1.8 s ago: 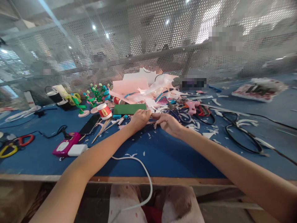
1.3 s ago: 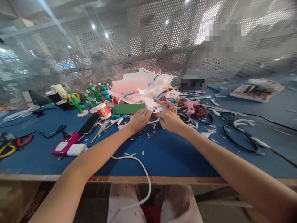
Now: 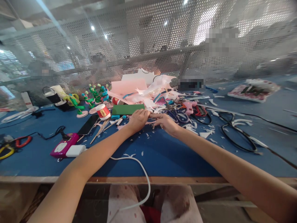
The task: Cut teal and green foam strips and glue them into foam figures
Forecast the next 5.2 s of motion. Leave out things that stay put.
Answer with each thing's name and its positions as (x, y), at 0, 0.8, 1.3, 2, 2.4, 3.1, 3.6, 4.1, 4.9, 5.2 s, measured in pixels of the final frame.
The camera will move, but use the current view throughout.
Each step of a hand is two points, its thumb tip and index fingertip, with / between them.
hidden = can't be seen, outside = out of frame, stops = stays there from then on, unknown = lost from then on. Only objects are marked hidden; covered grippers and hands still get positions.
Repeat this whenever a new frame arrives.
left hand: (148, 115)/(147, 116) (148, 115)/(147, 116) (147, 114)/(147, 115) (147, 115)/(146, 117) (147, 114)/(147, 115) (146, 115)/(146, 117) (150, 116)/(148, 115) (150, 116)/(149, 113) (152, 120)/(156, 111) (150, 118)/(154, 114)
right hand: (154, 124)/(146, 121) (157, 118)/(151, 116) (160, 110)/(146, 114) (158, 115)/(155, 116) (159, 115)/(155, 114) (156, 117)/(153, 118) (155, 122)/(154, 121) (154, 122)/(154, 122) (157, 120)/(150, 117) (158, 121)/(148, 119)

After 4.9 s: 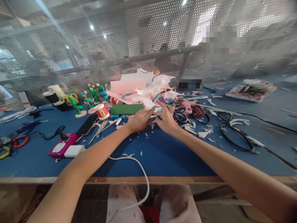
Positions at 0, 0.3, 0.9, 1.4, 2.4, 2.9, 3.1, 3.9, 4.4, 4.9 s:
left hand: (151, 120)/(156, 111) (150, 118)/(153, 113) (151, 120)/(153, 115) (152, 122)/(152, 120) (157, 126)/(154, 126) (152, 122)/(153, 122) (150, 120)/(152, 120) (144, 117)/(147, 116) (146, 115)/(146, 115) (146, 114)/(146, 113)
right hand: (156, 120)/(149, 117) (157, 121)/(147, 119) (159, 118)/(149, 120) (158, 119)/(148, 123) (159, 119)/(155, 127) (156, 116)/(151, 123) (154, 119)/(148, 121) (149, 119)/(143, 119) (154, 113)/(150, 116) (157, 110)/(154, 113)

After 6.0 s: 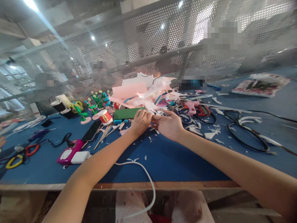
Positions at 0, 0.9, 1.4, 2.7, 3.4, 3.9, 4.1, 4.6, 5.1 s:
left hand: (150, 116)/(149, 117) (149, 117)/(148, 119) (149, 117)/(149, 118) (149, 118)/(150, 118) (149, 117)/(149, 118) (149, 116)/(150, 115) (148, 116)/(148, 117) (153, 123)/(156, 124) (151, 118)/(150, 119)
right hand: (162, 111)/(158, 114) (161, 111)/(157, 116) (158, 113)/(156, 116) (150, 122)/(149, 123) (158, 112)/(152, 118) (162, 108)/(151, 118) (156, 113)/(147, 119) (154, 124)/(155, 127) (160, 107)/(149, 114)

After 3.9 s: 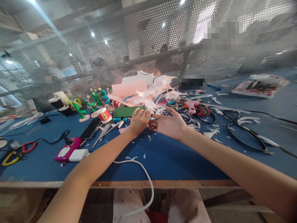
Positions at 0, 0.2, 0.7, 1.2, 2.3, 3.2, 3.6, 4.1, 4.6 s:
left hand: (149, 114)/(149, 114) (148, 115)/(148, 115) (153, 122)/(155, 122) (151, 116)/(150, 117) (155, 120)/(157, 113) (150, 125)/(154, 128) (149, 122)/(152, 122) (149, 119)/(150, 118) (148, 116)/(148, 117)
right hand: (161, 106)/(151, 116) (155, 111)/(146, 118) (154, 123)/(154, 126) (160, 105)/(148, 112) (164, 104)/(152, 104) (153, 124)/(152, 128) (153, 117)/(148, 114) (155, 112)/(148, 114) (156, 109)/(146, 117)

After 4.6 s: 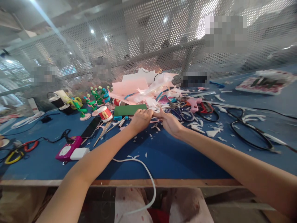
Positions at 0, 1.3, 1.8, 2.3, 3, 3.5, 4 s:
left hand: (149, 115)/(149, 115) (148, 116)/(150, 115) (150, 116)/(150, 114) (150, 115)/(150, 117) (155, 115)/(152, 113) (135, 112)/(140, 98) (119, 117)/(125, 101)
right hand: (158, 107)/(147, 116) (164, 101)/(143, 112) (164, 101)/(143, 111) (164, 103)/(145, 110) (162, 106)/(152, 115) (165, 101)/(162, 103) (160, 106)/(162, 106)

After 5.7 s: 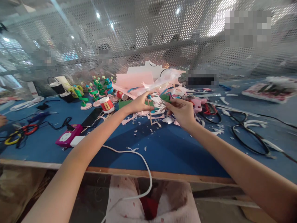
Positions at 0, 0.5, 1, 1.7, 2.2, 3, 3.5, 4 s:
small green foam strip: (165, 98) (160, 103) (160, 102) (160, 106) (159, 107) (161, 106) (165, 108) (163, 109)
teal foam roll on a wooden stick: (148, 97) (152, 105) (154, 104) (155, 107) hidden hidden hidden hidden
left hand: (154, 108)/(157, 92) (159, 111)/(167, 95) (157, 107)/(162, 99) (161, 114)/(163, 100) (157, 115)/(162, 106) (158, 112)/(161, 105) (165, 110)/(163, 95) (162, 109)/(162, 96)
right hand: (164, 102)/(165, 105) (160, 106)/(164, 108) (177, 92)/(165, 104) (163, 107)/(163, 108) (168, 101)/(168, 103) (168, 100)/(170, 102) (164, 108)/(165, 108) (162, 111)/(162, 110)

